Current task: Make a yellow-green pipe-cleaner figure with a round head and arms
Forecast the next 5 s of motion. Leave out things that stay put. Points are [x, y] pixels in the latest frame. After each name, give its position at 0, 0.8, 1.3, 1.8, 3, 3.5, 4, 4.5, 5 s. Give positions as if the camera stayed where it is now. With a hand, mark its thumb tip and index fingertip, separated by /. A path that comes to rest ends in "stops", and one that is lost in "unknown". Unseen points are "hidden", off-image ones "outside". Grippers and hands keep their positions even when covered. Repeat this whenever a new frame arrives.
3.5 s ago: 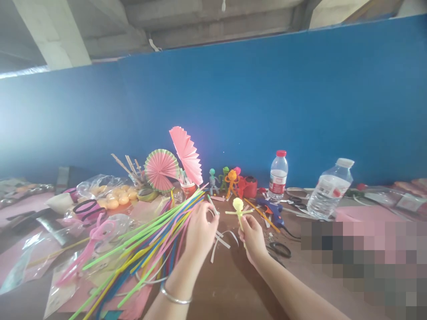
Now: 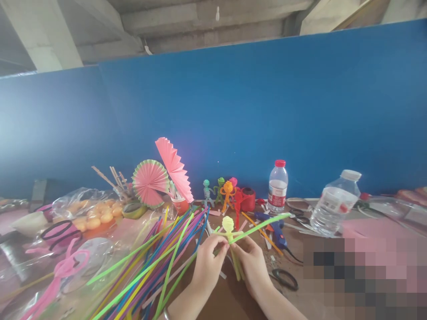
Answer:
yellow pipe-cleaner figure with round head: [230, 236] [242, 234] [226, 228] [224, 227] [226, 237] [222, 234] [230, 238] stops
bright green pipe cleaner: [257, 228] [246, 234] [247, 240] [265, 229] [270, 226] [280, 233] [274, 231] [261, 233] [262, 233]
left hand: [225, 244]/[230, 246] [227, 249]/[225, 234] [225, 238]/[224, 240] [225, 236]/[227, 231] [222, 234]/[226, 242] [222, 235]/[223, 238] [228, 239]/[226, 236] [227, 240]/[226, 239] [226, 239]/[225, 240]
right hand: [231, 243]/[230, 236] [246, 233]/[244, 233] [236, 241]/[235, 240] [250, 227]/[256, 226] [251, 227]/[252, 227] [245, 231]/[245, 234] [238, 234]/[239, 236] [236, 236]/[234, 235] [239, 233]/[235, 235]

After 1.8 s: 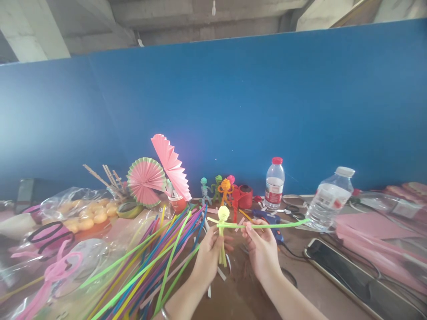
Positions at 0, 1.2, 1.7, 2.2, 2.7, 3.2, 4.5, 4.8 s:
yellow pipe-cleaner figure with round head: [222, 225] [224, 235] [220, 232] [228, 236] [228, 236] [226, 235] [242, 265] [247, 275]
bright green pipe cleaner: [263, 227] [268, 223] [278, 230] [272, 228] [259, 230] [260, 230] [197, 255] [238, 203]
left hand: [224, 234]/[226, 229] [220, 232]/[224, 240] [221, 233]/[222, 236] [226, 237]/[224, 234] [226, 238]/[224, 237] [225, 237]/[224, 238] [220, 236]/[222, 228] [234, 269]/[238, 272]
right hand: [248, 225]/[255, 224] [249, 224]/[250, 224] [243, 228]/[243, 231] [237, 232]/[237, 234] [235, 233]/[232, 233] [238, 231]/[234, 233] [230, 246]/[226, 255] [235, 243]/[237, 248]

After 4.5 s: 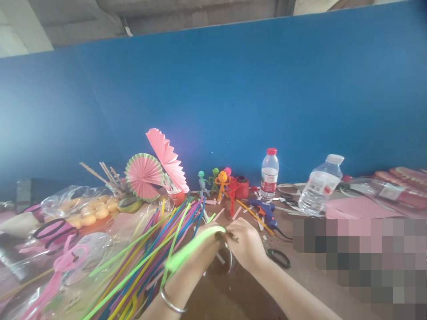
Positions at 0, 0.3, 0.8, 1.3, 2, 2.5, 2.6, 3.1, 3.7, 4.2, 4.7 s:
yellow pipe-cleaner figure with round head: [237, 248] [242, 256] [236, 232] [219, 211] [220, 212] [226, 222] [227, 225] [224, 221] [221, 212] [216, 212] [229, 221]
bright green pipe cleaner: [197, 242] [233, 192] [238, 209] [272, 225] [269, 212] [259, 197] [266, 195] [278, 197] [233, 273] [251, 274] [262, 211]
left hand: [218, 224]/[219, 217] [230, 252]/[234, 254] [228, 232]/[227, 230] [213, 213]/[215, 213] [215, 214]/[214, 216] [219, 224]/[221, 224] [220, 226]/[222, 227] [218, 222]/[217, 225] [218, 216]/[218, 219] [212, 213]/[211, 220] [225, 221]/[223, 224]
right hand: [227, 232]/[223, 241] [231, 229]/[233, 233] [228, 221]/[230, 223] [231, 218]/[231, 222] [234, 213]/[235, 221] [235, 209]/[233, 210] [236, 209]/[234, 210] [237, 211]/[235, 213] [226, 235]/[218, 232] [225, 239]/[220, 237] [234, 217]/[234, 219]

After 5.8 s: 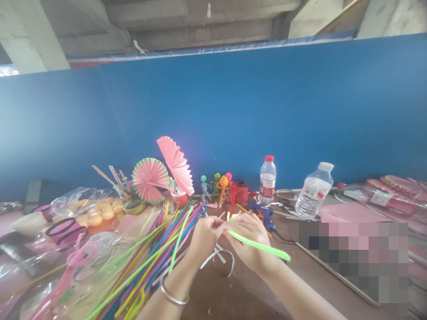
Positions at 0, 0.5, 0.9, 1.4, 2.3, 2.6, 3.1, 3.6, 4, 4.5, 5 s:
yellow pipe-cleaner figure with round head: [230, 220] [217, 210] [234, 227] [236, 237] [238, 258] [236, 254] [211, 204] [243, 270] [233, 222] [219, 209] [230, 255]
bright green pipe cleaner: [256, 245] [258, 238] [250, 213] [239, 248] [234, 228] [232, 228] [235, 231] [233, 243] [225, 235] [219, 216] [228, 249]
left hand: [224, 228]/[227, 226] [218, 212]/[216, 214] [230, 232]/[226, 233] unknown
right hand: [229, 229]/[223, 231] [236, 228]/[232, 226] [236, 219]/[234, 221] [225, 235]/[220, 237] [232, 225]/[232, 229] [232, 222]/[232, 227] [231, 232]/[224, 226] [232, 228]/[235, 235] [225, 241]/[218, 241] [230, 228]/[228, 230] [229, 238]/[224, 242]

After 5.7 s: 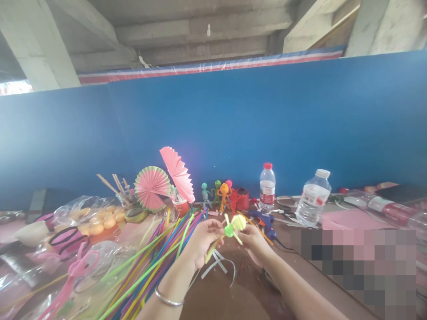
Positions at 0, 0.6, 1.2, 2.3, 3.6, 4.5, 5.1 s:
yellow pipe-cleaner figure with round head: [233, 227] [230, 224] [240, 239] [234, 224] [231, 222] [233, 224] [236, 220]
bright green pipe cleaner: [229, 231] [227, 229] [234, 241] [230, 228] [230, 225] [231, 226] [234, 225]
left hand: [226, 230]/[221, 229] [223, 228]/[223, 233] [232, 241]/[230, 248] [229, 231]/[227, 240] [230, 231]/[230, 235] [232, 232]/[231, 238] [229, 233]/[232, 229]

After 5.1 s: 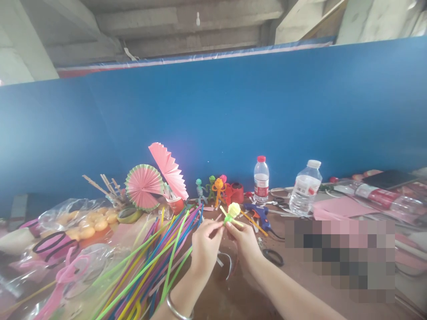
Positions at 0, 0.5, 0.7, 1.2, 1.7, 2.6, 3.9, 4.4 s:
yellow pipe-cleaner figure with round head: [231, 215] [227, 217] [223, 218] [217, 222] [219, 228] [217, 233] [225, 230] [223, 227]
bright green pipe cleaner: [228, 220] [227, 219] [223, 220] [220, 227] hidden hidden [224, 231] [222, 229]
left hand: [223, 228]/[227, 224] [224, 228]/[228, 232] [221, 223]/[221, 222] [212, 218]/[214, 210] [218, 224]/[218, 235] [218, 226]/[222, 227] [221, 232]/[223, 233] [223, 232]/[217, 226]
right hand: [226, 223]/[227, 231] [226, 222]/[228, 234] [224, 224]/[222, 228] [223, 229]/[222, 240] [219, 235]/[218, 244] [222, 238]/[222, 250] [226, 229]/[222, 235] [227, 227]/[226, 232]

